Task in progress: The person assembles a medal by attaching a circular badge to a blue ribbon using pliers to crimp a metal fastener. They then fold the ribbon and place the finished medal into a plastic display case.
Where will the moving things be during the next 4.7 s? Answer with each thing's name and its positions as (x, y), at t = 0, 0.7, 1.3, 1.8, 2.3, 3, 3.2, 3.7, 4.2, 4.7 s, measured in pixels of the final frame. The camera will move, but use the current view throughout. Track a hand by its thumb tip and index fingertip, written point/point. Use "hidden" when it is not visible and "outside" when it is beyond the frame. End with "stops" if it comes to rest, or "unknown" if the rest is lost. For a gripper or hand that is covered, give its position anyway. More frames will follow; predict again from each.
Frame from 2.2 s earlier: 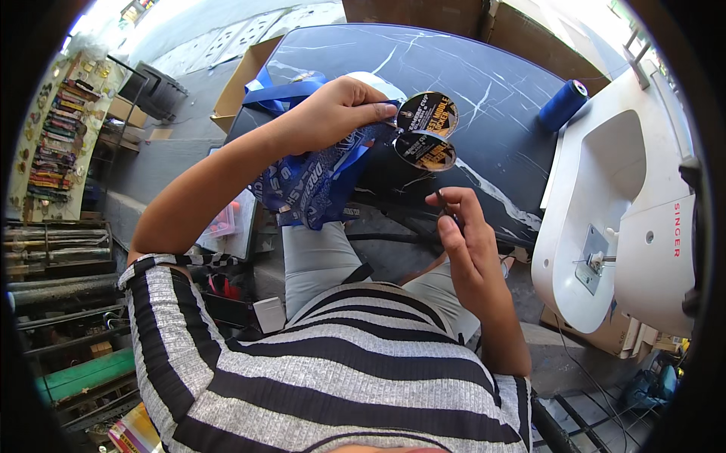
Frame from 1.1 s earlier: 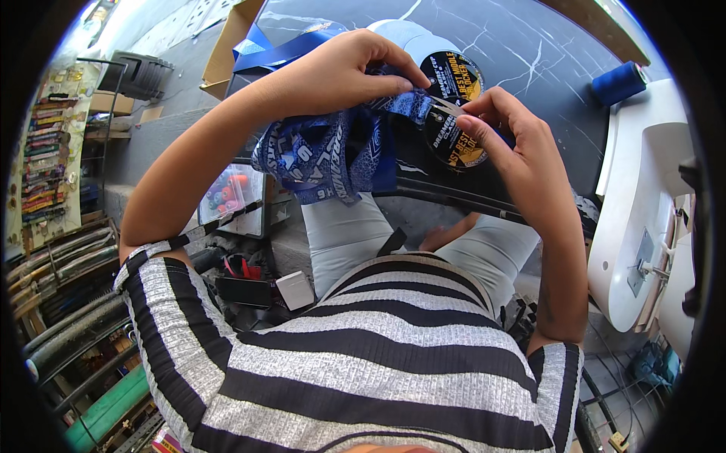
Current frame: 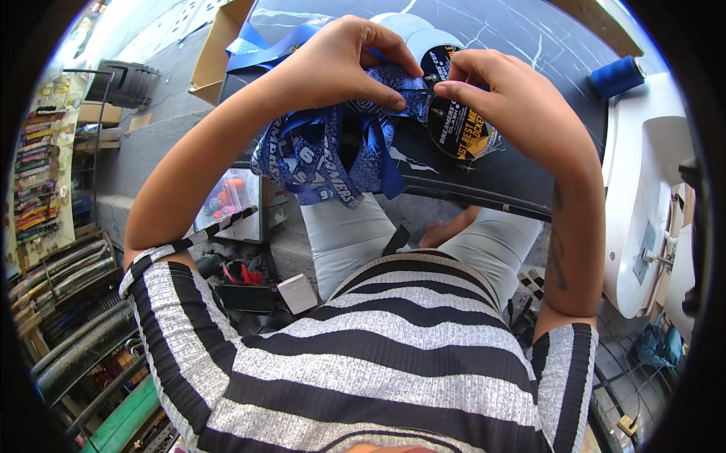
thread snips: (436, 89) (427, 87) (486, 106) (547, 145) (544, 146) (547, 139) (552, 141) (535, 233) (494, 157) (474, 160)
round medal with blue ribbon: (441, 63) (438, 62) (451, 70) (448, 79) (402, 12) outside stops
round medal with blue ribbon: (463, 128) (461, 128) (466, 123) (505, 146) (508, 150) (513, 146) (514, 139) (507, 178) (503, 188) (502, 190)
left hand: (400, 104)/(417, 77) (402, 105)/(417, 76) (401, 112)/(417, 75) (390, 104)/(400, 68) (382, 7)/outside (350, 7)/outside (473, 164)/(481, 119) (436, 178)/(451, 173) (437, 192)/(448, 186) (442, 197)/(453, 187)
right hand: (445, 84)/(464, 86) (437, 85)/(458, 85) (450, 145)/(478, 90) (517, 144)/(510, 104) (516, 143)/(517, 111) (523, 139)/(527, 107) (528, 132)/(529, 106) (524, 215)/(523, 200) (501, 170)/(491, 131) (499, 190)/(480, 149)

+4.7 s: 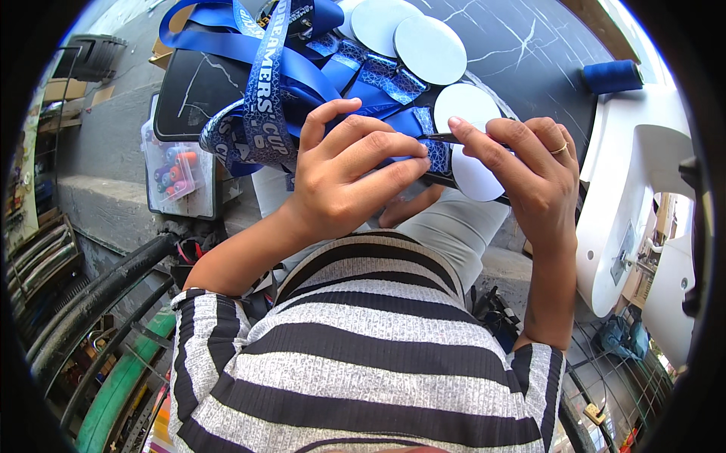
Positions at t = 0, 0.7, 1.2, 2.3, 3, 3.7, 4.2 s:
thread snips: (447, 138) (442, 137) (492, 180) outside (425, 101) (420, 103) (458, 113)
round medal with blue ribbon: (476, 173) (480, 175) (476, 165) outside hidden hidden hidden
round medal with blue ribbon: (465, 109) (465, 109) (465, 109) (465, 109) (460, 130) stops
left hand: (408, 175)/(420, 166) (410, 172)/(420, 163) (402, 158)/(408, 151) (402, 157)/(404, 126) (395, 143)/(399, 131) stops
right hand: (473, 173)/(456, 127) (464, 181)/(453, 129) (438, 196)/(456, 138) (417, 1)/outside (467, 118)/(429, 90) (459, 124)/(429, 94) (476, 128)/(458, 96)

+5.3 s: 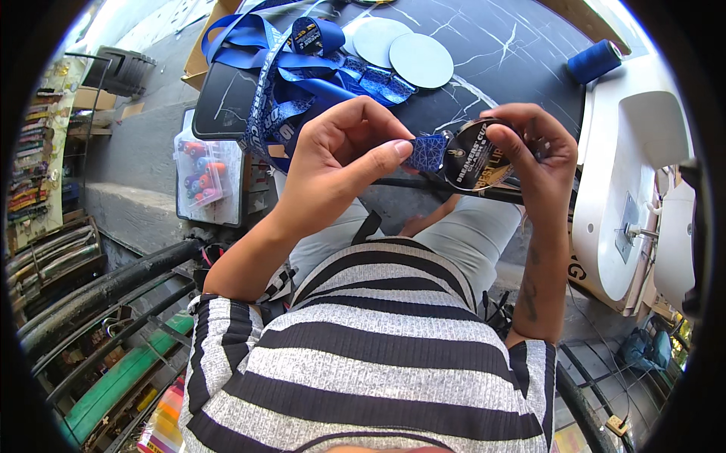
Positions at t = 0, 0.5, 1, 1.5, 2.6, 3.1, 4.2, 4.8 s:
thread snips: (533, 145) (541, 119) (524, 121) (534, 99) outside (480, 110) (394, 193) (392, 188)
round medal with blue ribbon: (478, 155) (496, 174) (492, 188) (471, 155) outside outside outside hidden
round medal with blue ribbon: (421, 60) (421, 60) (421, 60) (421, 60) (421, 60) (421, 60) (429, 107) (427, 121)
left hand: (405, 151)/(398, 144) (437, 220)/(437, 160) (447, 245)/(470, 196) (426, 218)/(425, 131) (376, 108)/(364, 76) (402, 106)/(403, 96) (371, 146)/(387, 125) (368, 167)/(383, 143)
right hand: (483, 134)/(483, 114) (491, 121)/(479, 111) (476, 137)/(471, 122) (481, 134)/(458, 94) outside (486, 110)/(463, 100) (382, 210)/(385, 190) (376, 206)/(389, 183)

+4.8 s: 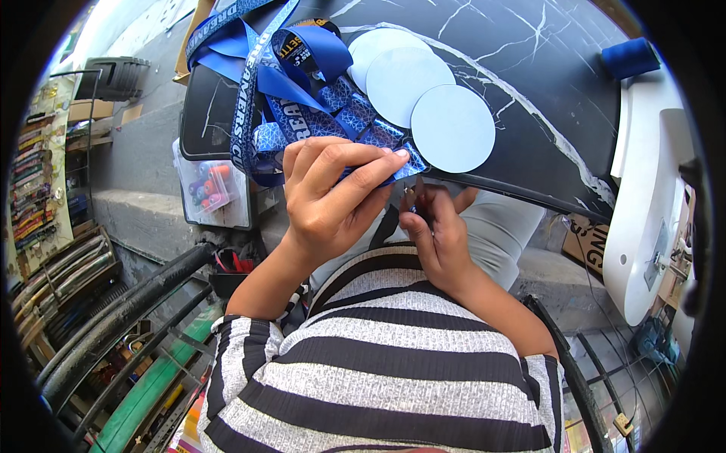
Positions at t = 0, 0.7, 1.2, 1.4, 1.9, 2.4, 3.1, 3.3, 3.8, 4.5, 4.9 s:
thread snips: (412, 198) (412, 195) (413, 197) (417, 199) (419, 203) (417, 202) (420, 202) (418, 201) (416, 200) (420, 200) (457, 229)
right hand: (395, 220)/(408, 191) (394, 217)/(406, 182) (398, 218)/(409, 187) (402, 220)/(413, 192) (405, 222)/(417, 202) (404, 222)/(416, 203) (409, 219)/(418, 202) (407, 222)/(416, 202) (404, 221)/(415, 196) (403, 217)/(414, 192) (435, 240)/(447, 199)

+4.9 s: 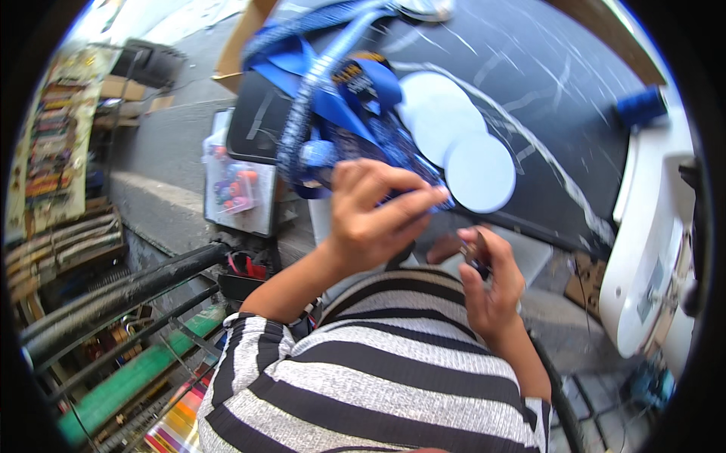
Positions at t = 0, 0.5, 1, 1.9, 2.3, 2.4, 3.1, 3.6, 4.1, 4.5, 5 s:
thread snips: (473, 256) (508, 161) (484, 186) (465, 167) (450, 170) (448, 172) (447, 173) (444, 173) (517, 156) (649, 142) hidden
round medal with blue ribbon: (480, 172) (480, 173) (476, 170) (470, 185) (469, 186) (468, 187) (468, 190) (471, 189) (478, 175) (528, 183) hidden
left hand: (419, 212)/(438, 195) (417, 211)/(424, 196) (421, 218)/(426, 208) (415, 216)/(420, 203) (411, 216)/(417, 204) (412, 215)/(418, 204) (413, 216)/(417, 204) (413, 218)/(415, 205) (404, 219)/(415, 209) (371, 203)/(373, 187) (311, 27)/(161, 23)
right hand: (453, 264)/(467, 229) (508, 182)/(516, 135) (477, 191)/(506, 187) (448, 138)/(483, 139) (441, 139)/(474, 136) (440, 140)/(473, 137) (437, 141)/(468, 142) (443, 140)/(481, 141) (480, 189)/(511, 149) (577, 162)/(573, 127) unknown

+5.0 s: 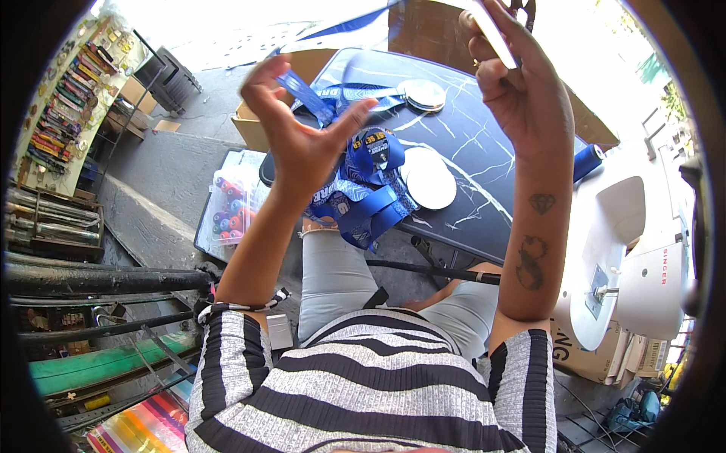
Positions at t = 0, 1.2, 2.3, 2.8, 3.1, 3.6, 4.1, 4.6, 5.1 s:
thread snips: (522, 14) (455, 80) (453, 67) (464, 192) (466, 196) (415, 202) (403, 206) (408, 211) (407, 212)
round medal with blue ribbon: (495, 34) (426, 91) (424, 94) (424, 94) (424, 94) hidden hidden hidden hidden
round medal with blue ribbon: (431, 182) (431, 182) (431, 182) (444, 201) (443, 207) (442, 209) (441, 215) stops
left hand: (365, 103)/(284, 58) (387, 126)/(393, 115) (370, 108)/(376, 91) (403, 238)/(404, 207) (394, 239)/(396, 222) (392, 238)/(401, 225) (403, 253)/(399, 229) stops
right hand: (508, 21)/(478, 7) (437, 80)/(445, 96) (430, 87)/(434, 78) (439, 215)/(449, 173) (449, 208)/(455, 191) (424, 197)/(451, 206) (398, 201)/(440, 202) (410, 203)/(443, 209) (408, 208)/(441, 205)

